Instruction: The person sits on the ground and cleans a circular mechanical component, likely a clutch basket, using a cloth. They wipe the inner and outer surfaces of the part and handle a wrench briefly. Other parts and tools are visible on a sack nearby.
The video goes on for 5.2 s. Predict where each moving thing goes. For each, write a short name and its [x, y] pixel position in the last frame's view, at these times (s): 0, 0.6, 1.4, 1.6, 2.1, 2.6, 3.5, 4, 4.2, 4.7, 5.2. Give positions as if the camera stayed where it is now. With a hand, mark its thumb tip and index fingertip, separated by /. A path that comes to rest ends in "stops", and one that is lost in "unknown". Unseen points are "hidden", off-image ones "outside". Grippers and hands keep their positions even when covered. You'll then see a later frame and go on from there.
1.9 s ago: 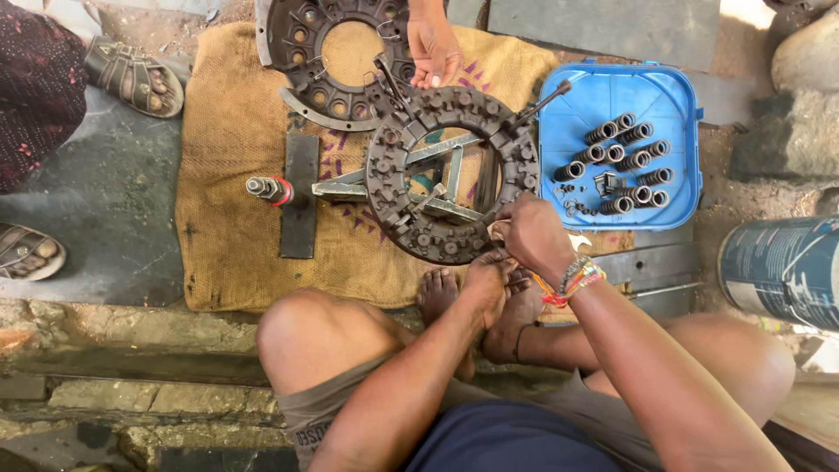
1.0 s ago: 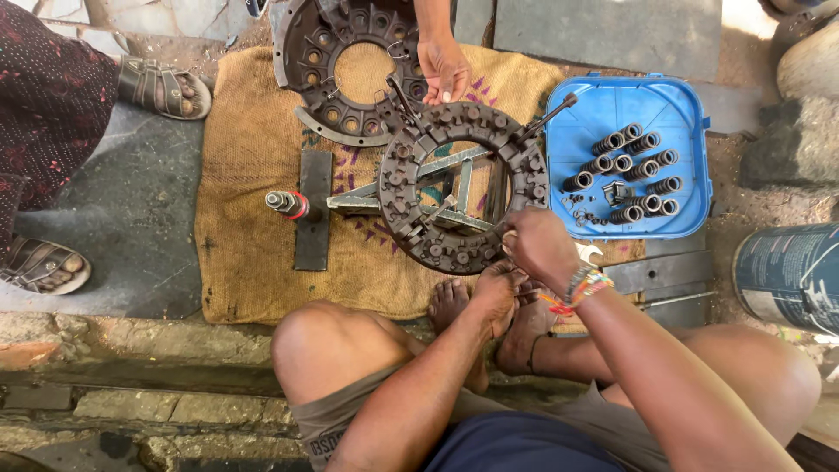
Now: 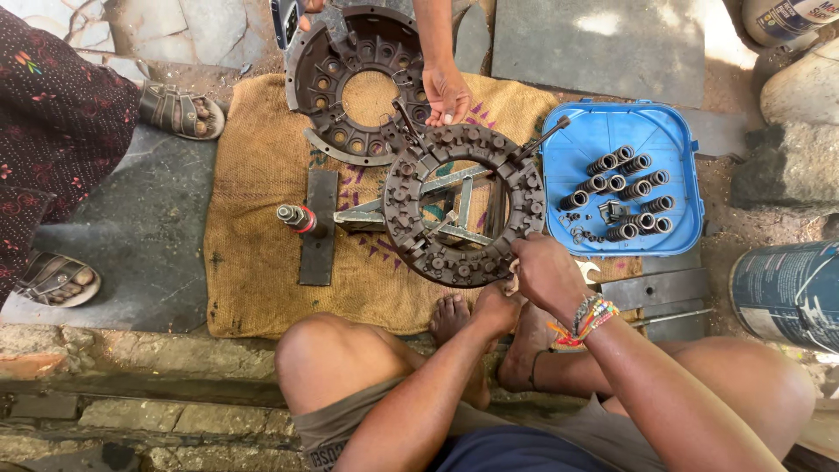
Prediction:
stained beige and purple cloth rag: [514, 271] [514, 265] [516, 266] [523, 266] [522, 269] [528, 218] [517, 242] [511, 255] [506, 277] [486, 269] [464, 252]
left hand: [524, 289]/[520, 284] [467, 257]/[492, 252] [463, 256]/[484, 250] [462, 254]/[482, 250] [456, 251]/[479, 248] [469, 258]/[479, 266] [482, 265]/[480, 255] [488, 271]/[484, 256] [487, 269]/[485, 255] [403, 264]/[403, 267] [383, 256]/[397, 256]
right hand: [522, 264]/[521, 259] [516, 269]/[517, 255] [523, 274]/[524, 256] [518, 274]/[529, 258] [515, 274]/[526, 257] [526, 213]/[526, 205] [516, 287]/[512, 274] [505, 253]/[509, 247] [499, 271]/[508, 268] [480, 258]/[484, 255] [457, 226]/[460, 224]

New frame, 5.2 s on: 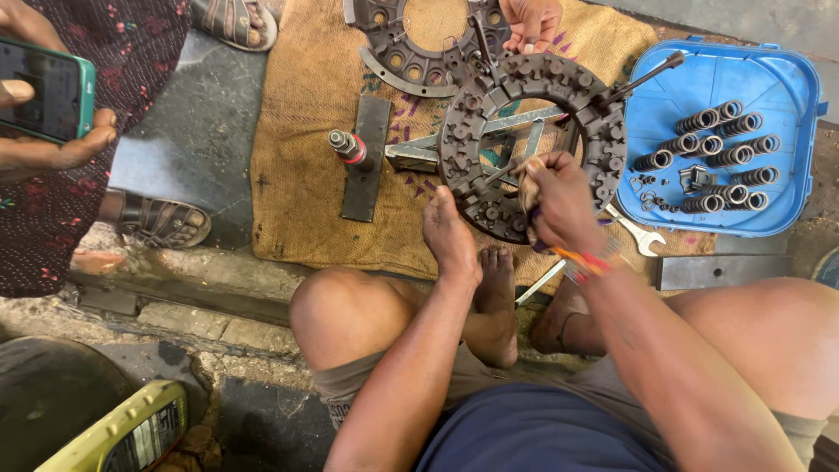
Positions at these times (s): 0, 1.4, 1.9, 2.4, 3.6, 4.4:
stained beige and purple cloth rag: [531, 197] [475, 183] [485, 199] [494, 201] [745, 180] [745, 180]
left hand: [439, 189]/[453, 192] [417, 193]/[442, 181] [417, 199]/[440, 183] [416, 198]/[438, 184] [495, 152]/[464, 122] [460, 112]/[454, 106]
right hand: [525, 167]/[529, 164] [480, 206]/[482, 181] [477, 182]/[482, 176] [481, 180]/[479, 171] [690, 65]/[677, 59] [668, 67]/[634, 79]

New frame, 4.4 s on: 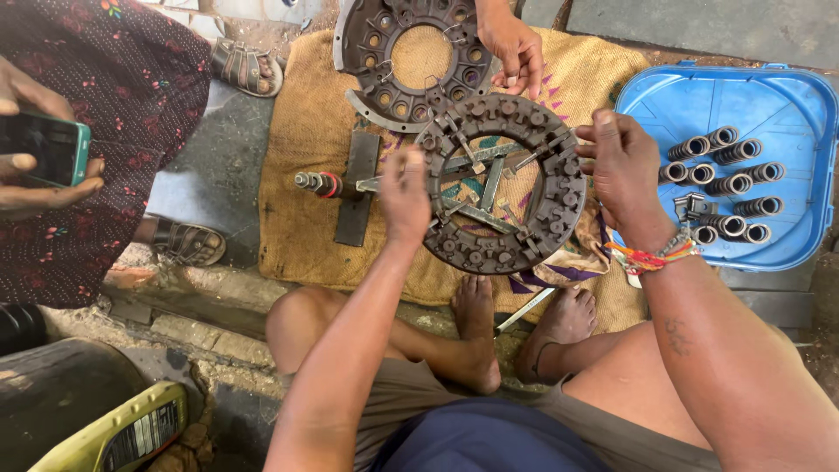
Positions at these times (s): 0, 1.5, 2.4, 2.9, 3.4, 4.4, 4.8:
ring-shaped metal clutch pressure plate: [498, 184] [477, 197] [542, 178] [571, 158] [579, 155] [564, 167] [553, 162]
left hand: [417, 158]/[419, 150] [383, 170]/[437, 157] [515, 136]/[509, 94] [631, 240]/[608, 171] [467, 196]/[518, 186] [423, 218]/[442, 217] [400, 135]/[436, 118]
right hand: [609, 112]/[592, 119] [550, 205]/[540, 220] [580, 166]/[565, 146] [663, 120]/[612, 125] [685, 112]/[620, 126] [648, 116]/[598, 120] [615, 108]/[582, 116]

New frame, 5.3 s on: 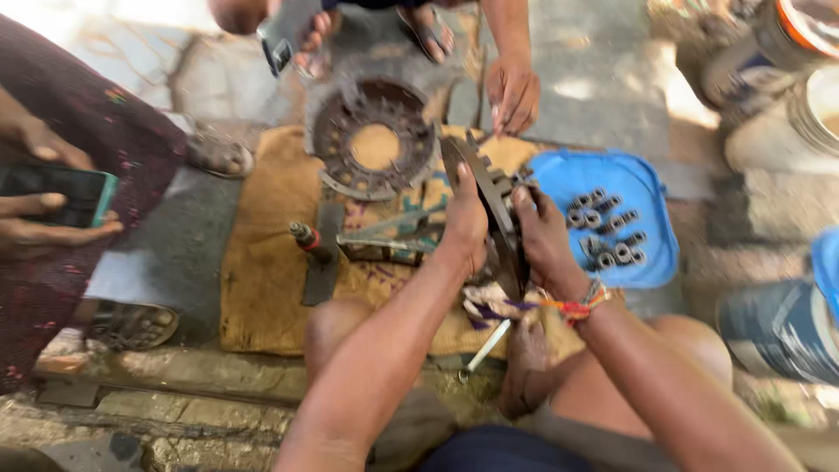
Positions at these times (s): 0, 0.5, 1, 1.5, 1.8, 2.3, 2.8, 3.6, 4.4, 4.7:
ring-shaped metal clutch pressure plate: [488, 216] [488, 219] [494, 219] [476, 237] [496, 219] [500, 208] [502, 208] [499, 200] stops
left hand: [460, 161]/[499, 171] [448, 133]/[473, 149] [458, 151]/[470, 158] [460, 169]/[472, 178] [510, 207]/[513, 187] [501, 192]/[506, 187] [516, 205]/[506, 196] [513, 186]/[504, 194] stops
right hand: [520, 194]/[511, 194] [535, 189]/[521, 206] [580, 205]/[531, 222] [507, 263]/[490, 273] [516, 219]/[499, 233] [518, 198]/[502, 200] [535, 144]/[491, 168] [541, 184]/[514, 186] [520, 282]/[513, 276] [520, 281]/[512, 276]

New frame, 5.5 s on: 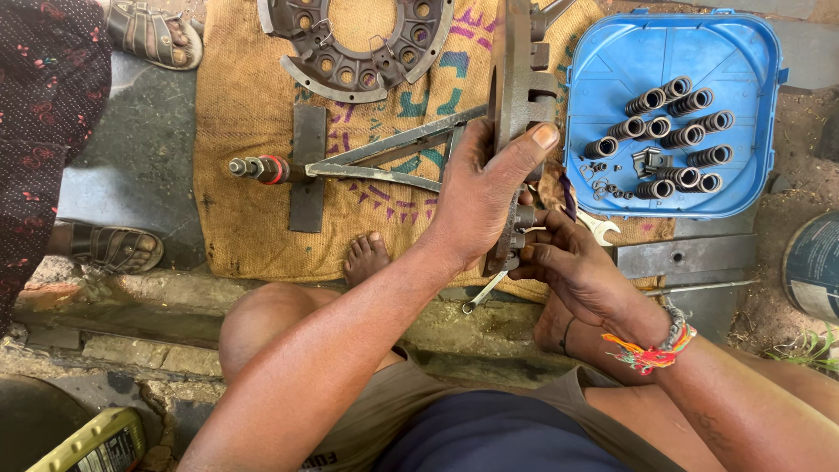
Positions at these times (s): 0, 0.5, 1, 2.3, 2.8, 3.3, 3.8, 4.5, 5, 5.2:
ring-shaped metal clutch pressure plate: [516, 131] [515, 134] [494, 137] [523, 135] [522, 141] [524, 141] [546, 143] [546, 149] [550, 149] [555, 143]
left hand: [543, 137]/[530, 134] [541, 137]/[532, 134] [515, 115]/[489, 96] [552, 153]/[532, 88] [547, 118]/[517, 88] [552, 128]/[529, 75] [596, 149]/[537, 86] [595, 163]/[536, 87] [576, 139]/[533, 88] [569, 139]/[537, 90]
right hand: [530, 249]/[521, 223] [515, 255]/[509, 233] [503, 260]/[504, 235] [516, 241]/[506, 221] [512, 252]/[503, 224] [500, 263]/[494, 239] [510, 267]/[499, 240] [564, 201]/[567, 176] [578, 184]/[575, 152] [581, 187]/[575, 151]

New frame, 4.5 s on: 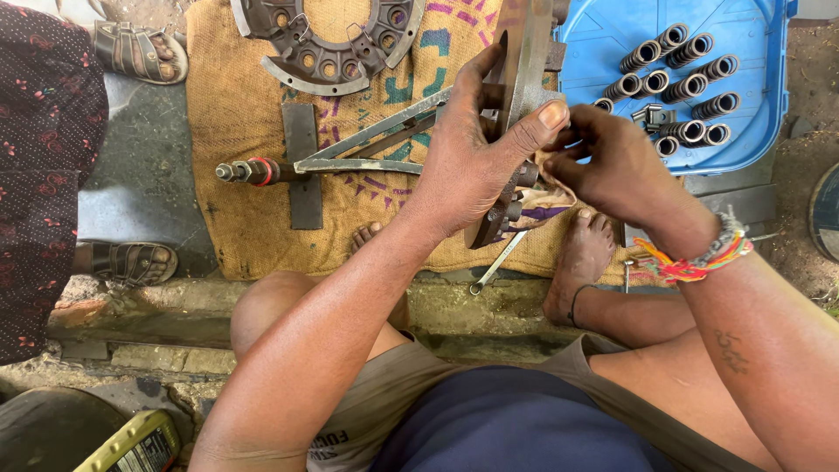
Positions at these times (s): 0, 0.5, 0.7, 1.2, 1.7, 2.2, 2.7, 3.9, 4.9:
ring-shaped metal clutch pressure plate: [519, 111] [521, 111] [524, 103] [518, 100] [515, 96] [514, 96] [517, 99] [514, 106] [511, 107]
left hand: [558, 118]/[499, 46] [532, 95]/[495, 47] [527, 95]/[499, 49] [526, 98]/[490, 50] [522, 94]/[483, 45] [518, 95]/[481, 46] [522, 101]/[479, 48] [519, 104]/[484, 39] [511, 103]/[475, 42]
right hand: [549, 165]/[552, 138] [558, 145]/[552, 111] [559, 148]/[549, 110] [567, 145]/[566, 102] [563, 131]/[558, 110] [594, 134]/[598, 114] [583, 137]/[605, 128] [568, 109]/[587, 120] [543, 159]/[531, 82]

